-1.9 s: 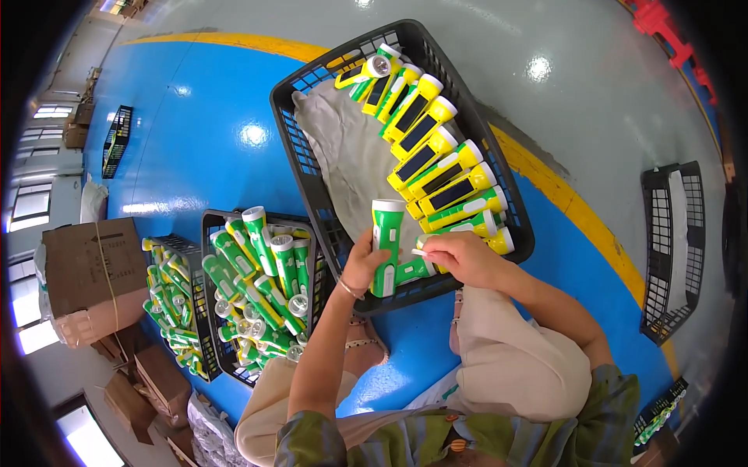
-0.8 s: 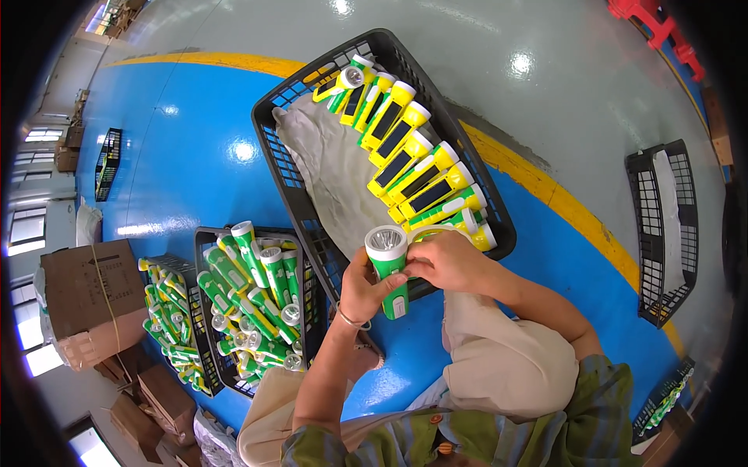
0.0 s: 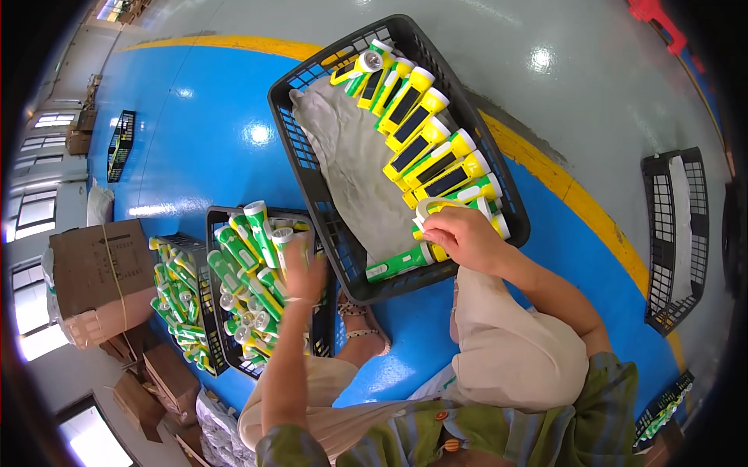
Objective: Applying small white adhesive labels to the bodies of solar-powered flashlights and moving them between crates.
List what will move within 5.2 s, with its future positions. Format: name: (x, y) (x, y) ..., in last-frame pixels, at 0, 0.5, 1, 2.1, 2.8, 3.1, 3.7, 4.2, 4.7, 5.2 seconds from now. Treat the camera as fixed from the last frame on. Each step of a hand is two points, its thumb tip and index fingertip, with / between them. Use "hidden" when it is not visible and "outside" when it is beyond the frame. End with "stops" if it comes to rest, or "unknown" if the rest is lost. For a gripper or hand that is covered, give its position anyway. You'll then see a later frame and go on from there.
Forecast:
roll of white adhesive tape: (442, 214) (427, 235) hidden (422, 261) (454, 187) (439, 209) hidden hidden hidden (446, 223)
green and yellow solar flashlight: (403, 263) (372, 245) (393, 235) (295, 274) hidden hidden hidden hidden hidden hidden
green and yellow solar flashlight: (448, 212) (448, 212) (448, 212) (448, 212) (436, 219) (375, 211) (395, 215) (440, 200) (444, 206) (417, 230)
left hand: (315, 267)/(296, 248) (393, 264)/(382, 234) (412, 263)/(392, 229) (314, 256)/(302, 257) (431, 235)/(429, 217) (377, 237)/(385, 214) (416, 255)/(395, 218) (410, 247)/(394, 222) (426, 251)/(401, 220) (414, 257)/(396, 225)
right hand: (424, 238)/(428, 232) (420, 252)/(421, 249) (413, 258)/(411, 254) (416, 301)/(419, 299) (456, 203)/(460, 198) (440, 229)/(444, 223) (423, 250)/(423, 245) (421, 238)/(435, 232) (421, 240)/(431, 230) (424, 259)/(423, 246)

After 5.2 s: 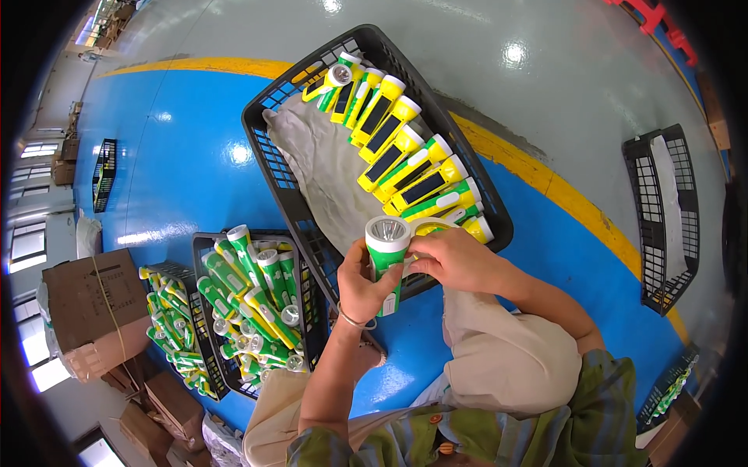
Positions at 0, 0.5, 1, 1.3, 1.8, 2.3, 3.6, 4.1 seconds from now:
roll of white adhesive tape: (432, 231) (414, 252) (456, 169) (455, 178) (435, 218) (439, 223) (423, 253) (457, 173)
green and yellow solar flashlight: (387, 262) (278, 286) hidden hidden hidden hidden hidden hidden
green and yellow solar flashlight: (442, 202) (442, 202) (442, 202) (442, 211) (401, 248) (397, 235) (257, 297) hidden
left hand: (403, 268)/(383, 237) (281, 271)/(267, 276) (380, 239)/(372, 215) (437, 227)/(432, 205) (396, 247)/(398, 220) (410, 257)/(384, 217) (268, 286)/(256, 290) (415, 216)/(407, 185)
right hand: (413, 269)/(410, 255) (403, 304)/(403, 300) (451, 192)/(454, 187) (453, 200)/(457, 197) (425, 239)/(422, 234) (417, 252)/(414, 247) (411, 297)/(414, 290) (456, 195)/(462, 191)

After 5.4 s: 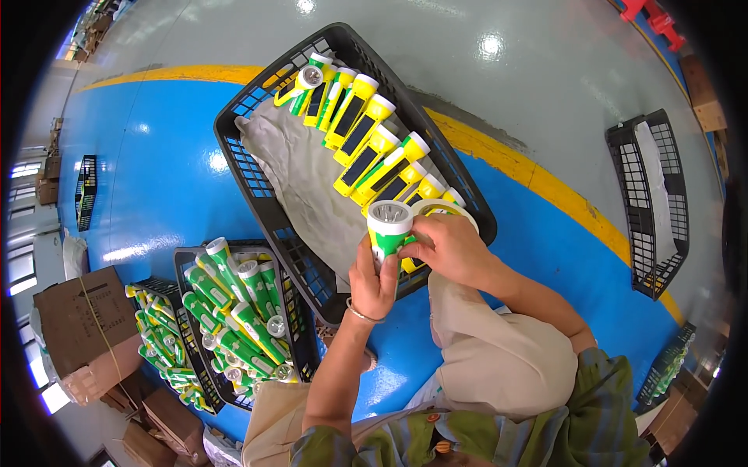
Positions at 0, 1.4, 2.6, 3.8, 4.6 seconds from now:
roll of white adhesive tape: (444, 218) (406, 241) (414, 230) (385, 284) (439, 181)
green and yellow solar flashlight: (388, 236) (216, 340) hidden hidden hidden
green and yellow solar flashlight: (381, 173) (381, 173) (375, 251) (318, 272) hidden
left hand: (389, 254)/(371, 227) (221, 337)/(212, 349) (390, 261)/(369, 216) (318, 260)/(311, 256) (402, 186)/(393, 154)
right hand: (401, 250)/(412, 237) (402, 270)/(404, 264) (404, 256)/(403, 251) (393, 296)/(390, 292) (444, 194)/(448, 189)

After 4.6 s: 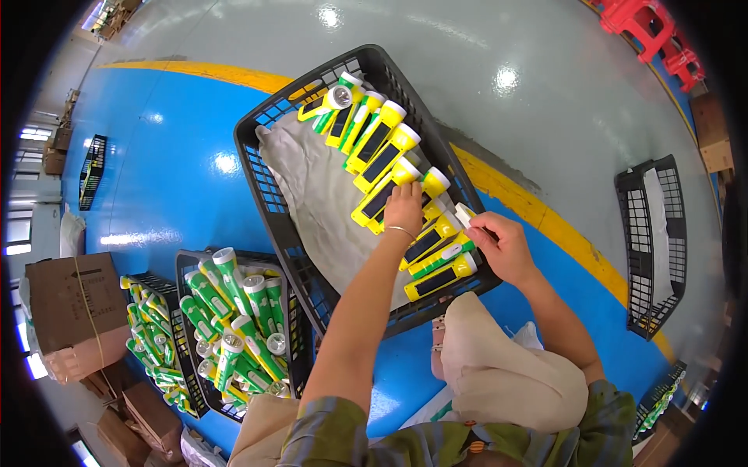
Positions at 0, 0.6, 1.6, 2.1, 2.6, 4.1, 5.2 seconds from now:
roll of white adhesive tape: (466, 217) (448, 245) (433, 269) (432, 235) (429, 217) (420, 247) (410, 230)
green and yellow solar flashlight: (411, 196) (418, 260) (381, 287) (207, 367) hidden hidden hidden
green and yellow solar flashlight: (383, 194) (383, 194) (383, 194) (383, 194) (372, 206) (393, 274) hidden
left hand: (423, 215)/(418, 183) (427, 269)/(411, 230) (372, 265)/(362, 254) (221, 367)/(206, 363) (394, 213)/(378, 180) (390, 255)/(379, 242) (256, 342)/(228, 327)
right hand: (470, 230)/(474, 226) (438, 268)/(438, 265) (416, 317)/(421, 311) (437, 256)/(441, 251) (431, 230)/(429, 224) (410, 271)/(413, 265) (417, 236)/(421, 234)

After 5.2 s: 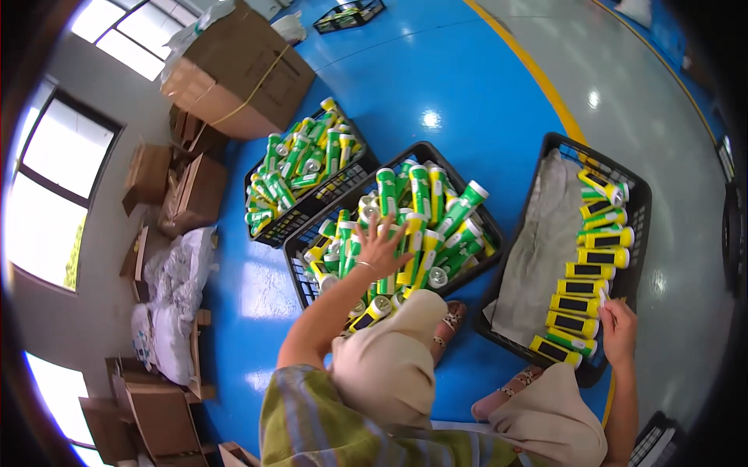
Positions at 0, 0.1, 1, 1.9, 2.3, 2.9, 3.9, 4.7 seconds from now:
roll of white adhesive tape: (605, 301) (607, 297) (628, 302) (607, 320) hidden hidden (625, 298) (608, 306)
green and yellow solar flashlight: hidden hidden (454, 180) (596, 301) (602, 301) (593, 309) (480, 268) (480, 268)
green and yellow solar flashlight: (589, 271) (589, 271) (589, 271) (589, 271) (589, 271) (589, 271) (589, 271) (590, 287)
left hand: (403, 256)/(399, 223) (407, 254)/(402, 227) (463, 214)/(472, 188) (583, 311)/(588, 288) (574, 325)/(591, 286) (575, 324)/(584, 294) (561, 272)/(569, 250) (574, 291)/(579, 284)
right hand: (605, 308)/(607, 309) (609, 309)/(611, 309) (625, 310)/(628, 309) (602, 330)/(604, 325) (585, 330)/(585, 324) (582, 325)/(587, 320) (621, 305)/(623, 305) (603, 316)/(605, 314)

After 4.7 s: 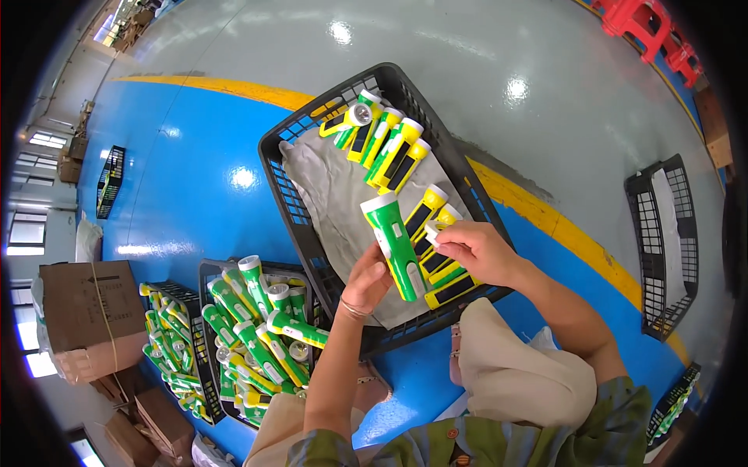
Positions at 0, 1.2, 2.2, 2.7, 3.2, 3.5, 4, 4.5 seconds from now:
roll of white adhesive tape: (437, 233) hidden (425, 261) (414, 268) (450, 248) (449, 236) (463, 238) (440, 259)
green and yellow solar flashlight: (298, 330) (298, 330) (298, 330) (288, 353) hidden hidden hidden hidden
green and yellow solar flashlight: (394, 246) (414, 271) (244, 292) (242, 303) stops
green and yellow solar flashlight: hidden hidden hidden hidden (230, 378) (291, 301) (411, 220) (416, 253)
left hand: (391, 258)/(398, 236) (429, 283)/(412, 249) (271, 303)/(253, 285) (308, 357)/(308, 335) (244, 388)/(230, 394) (295, 313)/(286, 290) (415, 238)/(401, 219) (422, 278)/(406, 241)
right hand: (443, 248)/(444, 242) (431, 273)/(437, 266) (429, 282)/(431, 278) (424, 281)/(425, 278) (456, 257)/(457, 254) (453, 251)/(454, 244) (463, 249)/(465, 244) (437, 279)/(434, 273)

